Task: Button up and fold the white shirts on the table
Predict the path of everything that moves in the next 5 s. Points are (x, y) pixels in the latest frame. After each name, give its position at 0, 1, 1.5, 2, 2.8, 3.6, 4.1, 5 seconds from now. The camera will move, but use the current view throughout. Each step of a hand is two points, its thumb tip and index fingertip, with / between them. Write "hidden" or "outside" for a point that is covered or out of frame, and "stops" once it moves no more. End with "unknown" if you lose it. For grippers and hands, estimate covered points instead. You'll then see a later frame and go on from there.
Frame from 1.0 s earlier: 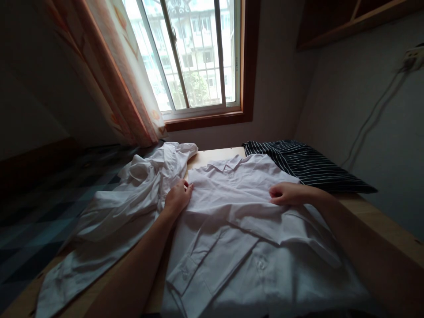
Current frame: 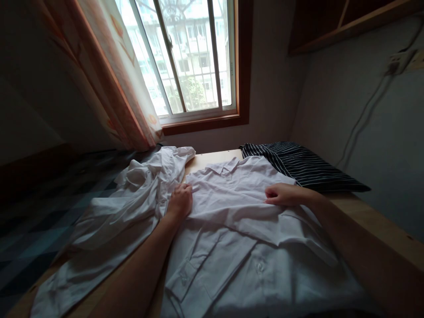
left hand: (191, 191)/(194, 191) (199, 185)/(194, 179) (200, 185)/(195, 178) (207, 188)/(199, 181) (191, 183)/(192, 179) (207, 187)/(198, 181) (205, 186)/(198, 179) (201, 185)/(197, 179)
right hand: (265, 203)/(272, 203) (263, 202)/(272, 203) (260, 196)/(270, 201) stops

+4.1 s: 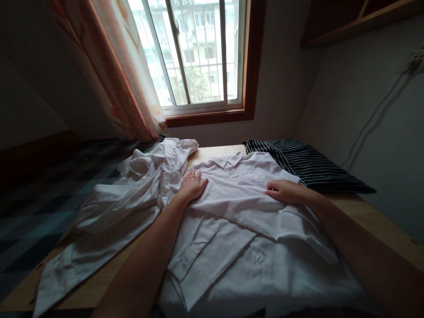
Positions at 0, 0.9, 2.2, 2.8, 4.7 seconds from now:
left hand: (207, 179)/(199, 172) (203, 178)/(199, 172) (214, 170)/(212, 164) (216, 168)/(208, 162) (200, 188)/(197, 180)
right hand: (264, 193)/(270, 197) (264, 193)/(270, 197) (264, 192)/(271, 197) (264, 192)/(270, 197) (305, 223)/(308, 224)

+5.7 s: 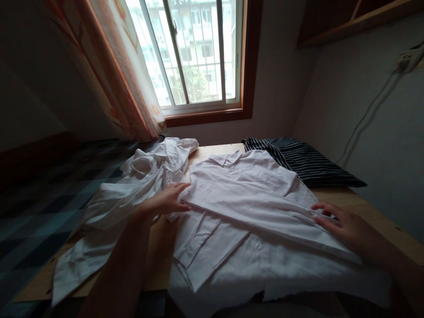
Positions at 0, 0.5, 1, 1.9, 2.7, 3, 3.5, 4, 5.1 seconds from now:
left hand: (189, 205)/(192, 186) (187, 195)/(196, 186) (187, 195)/(193, 184) (215, 187)/(205, 179) (207, 169)/(195, 165) (207, 169)/(193, 165) (205, 168)/(196, 161) (239, 208)/(236, 193) unknown
right hand: (314, 217)/(311, 211) (326, 215)/(323, 211) (324, 218)/(317, 215) (222, 198)/(224, 186) (227, 200)/(228, 187) (244, 206)/(243, 192) (263, 199)/(264, 184) (241, 183)/(237, 175) (254, 166)/(257, 157)

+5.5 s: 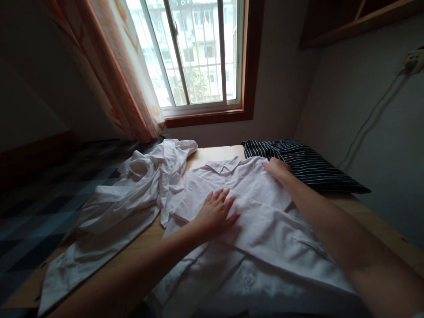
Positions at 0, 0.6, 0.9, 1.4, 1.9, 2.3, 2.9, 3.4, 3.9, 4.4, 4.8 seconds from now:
white collared button-up shirt: (246, 235) (245, 233) (246, 233) (245, 232) (245, 232) (245, 232) (245, 232) (249, 220) stops
left hand: (239, 215)/(236, 198) (257, 190)/(256, 180) (257, 190)/(256, 181) (248, 181)/(244, 178) (241, 187)/(237, 189) (239, 188)/(235, 189) (239, 188)/(233, 189) (234, 175)/(233, 174) (202, 221)/(198, 226) (189, 234)/(186, 242) (202, 212)/(204, 201)
right hand: (263, 162)/(271, 162) (268, 158)/(268, 163) (271, 159)/(269, 165) (267, 163)/(267, 165) (265, 160)/(265, 167) (263, 163)/(264, 166) (262, 165)/(264, 167) (265, 151)/(267, 152) (267, 157)/(268, 157) (267, 158)/(268, 158) (252, 168)/(254, 171)

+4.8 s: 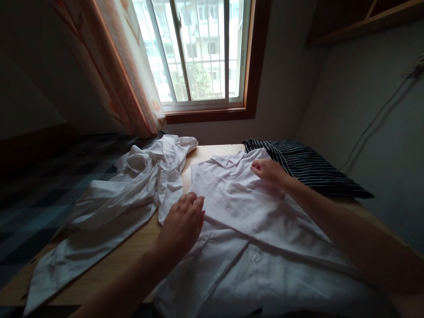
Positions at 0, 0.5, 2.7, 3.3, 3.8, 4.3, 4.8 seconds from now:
left hand: (200, 211)/(203, 200) (213, 187)/(205, 179) (218, 190)/(211, 179) (218, 190)/(211, 179) (218, 191)/(212, 180) (225, 195)/(219, 181) (227, 177)/(222, 168)
right hand: (253, 168)/(254, 170) (247, 186)/(253, 190) (290, 190)/(290, 193) (256, 182)/(257, 172) (265, 175)/(266, 167) (243, 169)/(247, 161) (240, 170)/(240, 164)

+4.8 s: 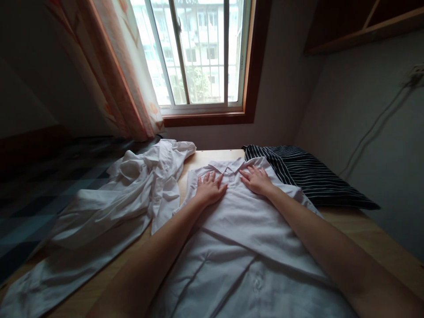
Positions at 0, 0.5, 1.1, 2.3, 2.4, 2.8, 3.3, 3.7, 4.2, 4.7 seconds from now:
white collared button-up shirt: (247, 237) (243, 242) (240, 240) stops
left hand: (227, 185)/(222, 176) (224, 188)/(218, 179) (218, 178)/(210, 172) (225, 178)/(219, 170) (226, 179)/(221, 171) (219, 169)/(218, 169) (221, 172)/(215, 165) (222, 172)/(211, 166) (221, 173)/(209, 164) (219, 173)/(208, 169)
right hand: (241, 178)/(241, 171) (238, 183)/(237, 177) (243, 176)/(240, 175) (230, 177)/(230, 170) (229, 178)/(229, 170) (228, 173)/(231, 168) (230, 172)/(233, 167) (235, 169)/(239, 164) (243, 168)/(246, 164) (247, 168)/(248, 167)

